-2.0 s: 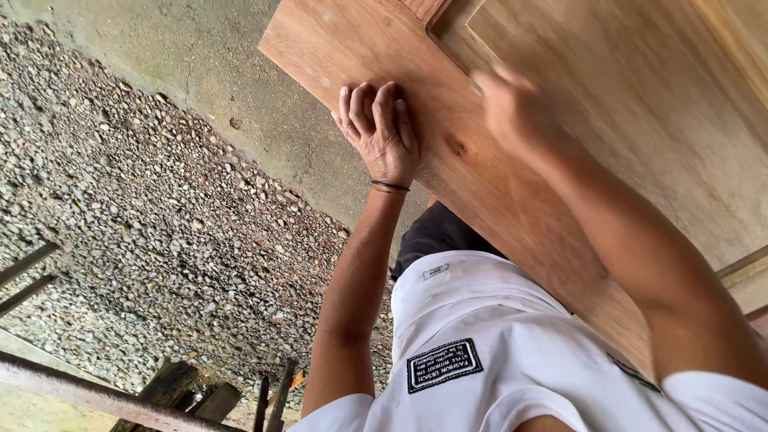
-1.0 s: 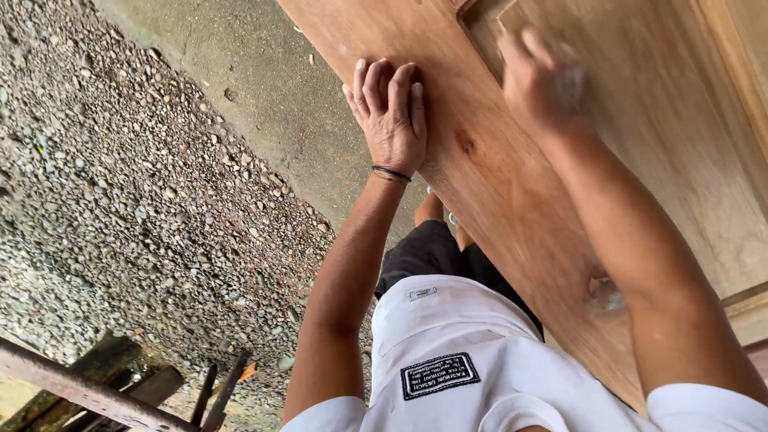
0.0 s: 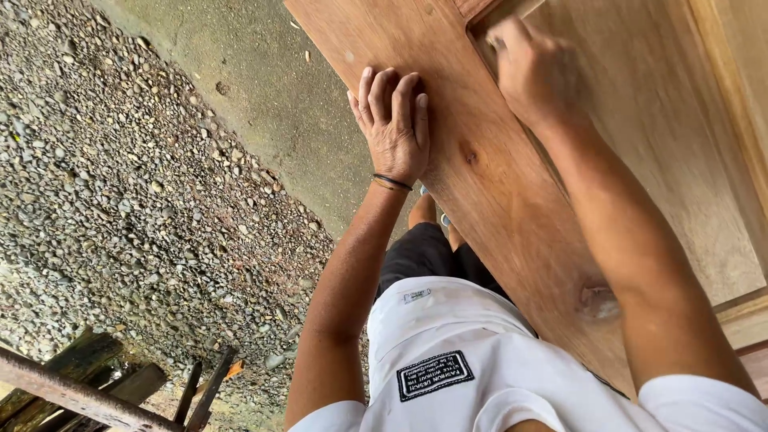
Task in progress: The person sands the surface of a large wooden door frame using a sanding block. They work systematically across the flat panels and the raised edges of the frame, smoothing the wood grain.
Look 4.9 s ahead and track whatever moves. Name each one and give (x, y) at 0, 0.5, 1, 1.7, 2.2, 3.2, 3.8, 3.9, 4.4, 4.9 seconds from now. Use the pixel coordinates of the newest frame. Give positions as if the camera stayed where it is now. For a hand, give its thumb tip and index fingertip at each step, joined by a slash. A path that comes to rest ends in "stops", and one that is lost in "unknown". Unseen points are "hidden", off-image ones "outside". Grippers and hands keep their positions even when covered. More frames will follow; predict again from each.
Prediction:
dark folded sandpaper pad: (498, 46) (508, 89) (505, 44) (580, 184) (536, 131) (498, 71) (552, 152) (511, 84) (496, 8) (485, 50)
left hand: (419, 99)/(415, 77) (423, 97)/(415, 77) (422, 98)/(415, 77) (426, 97)/(414, 74) (424, 96)/(414, 75) (426, 95)/(415, 73) (426, 94)/(417, 71) (426, 97)/(411, 68) outside outside
right hand: (511, 43)/(497, 41) (517, 73)/(505, 78) (494, 36)/(507, 34) (574, 164)/(586, 160) (542, 128)/(536, 123) (508, 71)/(499, 70) (562, 151)/(547, 143) (514, 84)/(505, 74) (502, 7)/(500, 3) (484, 19)/(486, 28)

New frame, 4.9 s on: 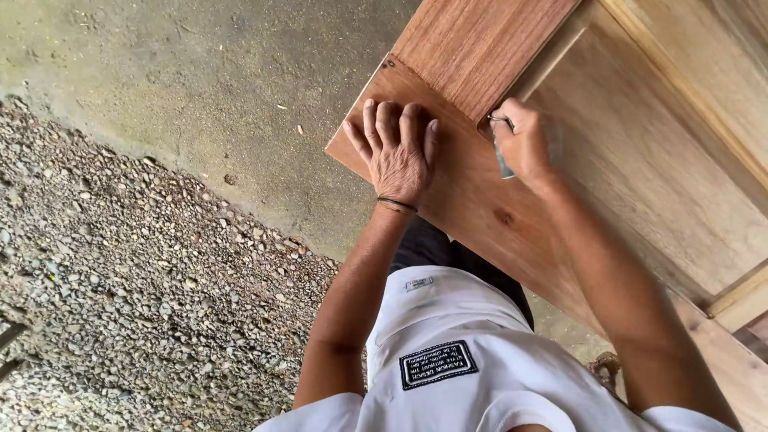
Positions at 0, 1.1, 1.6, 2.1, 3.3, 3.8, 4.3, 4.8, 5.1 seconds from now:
dark folded sandpaper pad: (502, 142) (614, 48) (591, 26) (645, 107) (643, 83) (680, 122) (745, 197) (750, 281) outside
left hand: (434, 124)/(413, 109) (439, 121)/(414, 104) (438, 123)/(411, 103) (441, 122)/(419, 105) (579, 74)/(559, 36) (577, 72)/(555, 39) (587, 70)/(575, 40) (670, 145)/(681, 112) (700, 166)/(721, 134)
right hand: (494, 120)/(497, 125) (629, 56)/(614, 49) (609, 25)/(598, 42) (655, 95)/(661, 69) (653, 79)/(653, 95) (683, 129)/(689, 110) (746, 209)/(752, 207) (754, 288)/(759, 290) outside

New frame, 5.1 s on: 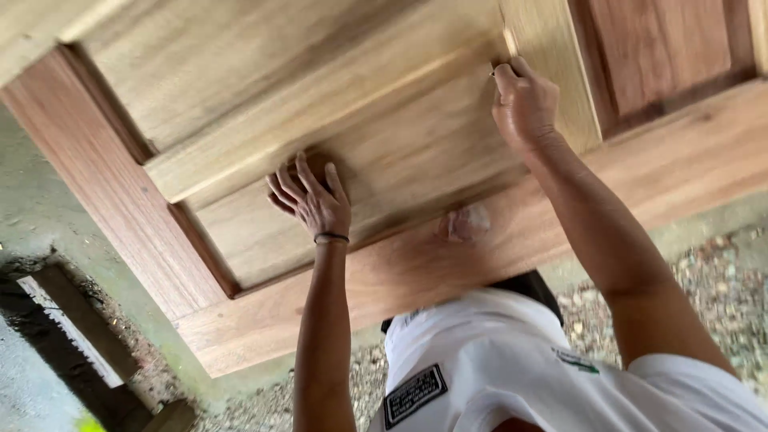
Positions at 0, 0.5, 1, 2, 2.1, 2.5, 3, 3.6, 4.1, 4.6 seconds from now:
dark folded sandpaper pad: (496, 72) (498, 71) (502, 85) (546, 186) (514, 213) (480, 192) (478, 173) (502, 175) (526, 167) (509, 182)
left hand: (330, 167)/(299, 154) (330, 168)/(301, 156) (330, 171)/(302, 159) (507, 183)/(502, 165) (515, 190)/(512, 172) (477, 168)/(476, 162) (483, 186)/(485, 177) (493, 178)/(505, 170) (509, 170)/(524, 162) (496, 191)/(512, 187)
right hand: (503, 80)/(500, 84) (509, 75)/(503, 72) (507, 93)/(502, 96) (543, 170)/(549, 167) (507, 189)/(514, 196) (537, 211)/(536, 205) (589, 197)/(593, 191) stops

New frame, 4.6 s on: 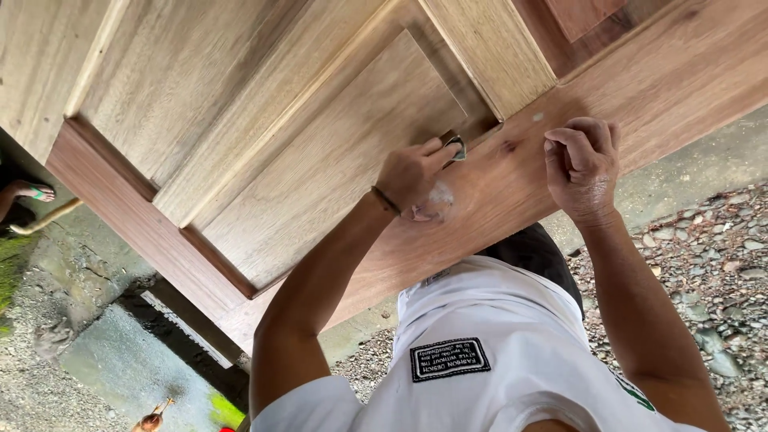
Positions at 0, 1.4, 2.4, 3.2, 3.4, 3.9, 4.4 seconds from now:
dark folded sandpaper pad: (454, 145) (434, 140) (339, 191) (400, 167) (463, 135) (487, 133) (500, 114)
left hand: (443, 158)/(458, 150) (440, 142)/(452, 136) (339, 186)/(338, 176) (401, 173)/(401, 161) (460, 146)/(464, 134) (476, 140)/(483, 124) (482, 128)/(500, 109)
right hand: (550, 139)/(548, 137) (548, 137)/(543, 132) (503, 145)/(489, 115) (532, 137)/(527, 95) (535, 127)/(539, 92) stops

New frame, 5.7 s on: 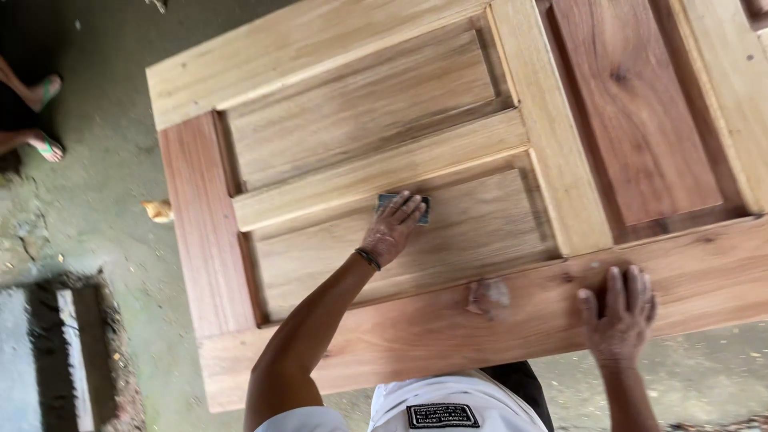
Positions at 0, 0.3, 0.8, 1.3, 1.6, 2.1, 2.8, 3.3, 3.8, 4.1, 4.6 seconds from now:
dark folded sandpaper pad: (404, 208) (457, 195) (421, 207) (441, 199) (498, 182) (497, 193) (461, 216) (486, 220) (502, 224) (485, 239) (387, 267)
left hand: (412, 224)/(423, 206) (470, 219)/(480, 198) (432, 225)/(443, 209) (449, 216)/(463, 202) (520, 203)/(524, 184) (516, 214)/(526, 197) (470, 235)/(487, 220) (496, 244)/(511, 229) (500, 242)/(525, 235) (486, 256)/(511, 250) (391, 285)/(405, 273)

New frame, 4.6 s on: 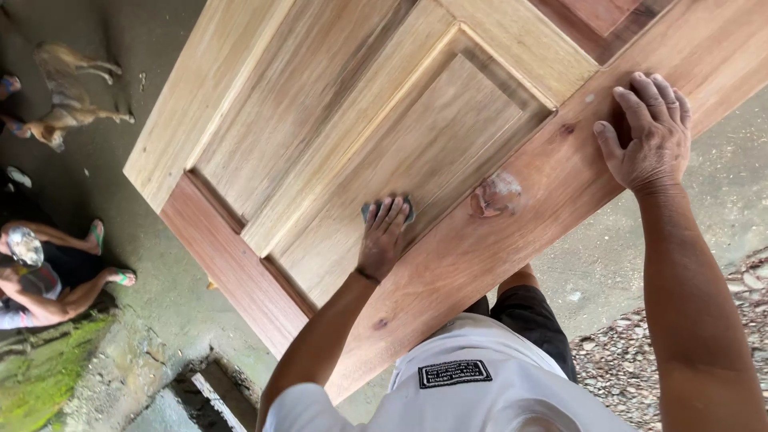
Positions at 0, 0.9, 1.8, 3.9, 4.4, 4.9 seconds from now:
dark folded sandpaper pad: (388, 211) (431, 134) (378, 168) (372, 183) (270, 269) (275, 249)
left hand: (402, 226)/(406, 208) (456, 152)/(457, 127) (385, 185)/(384, 165) (386, 201)/(369, 184) (286, 267)/(275, 253) (285, 265)/(278, 254)

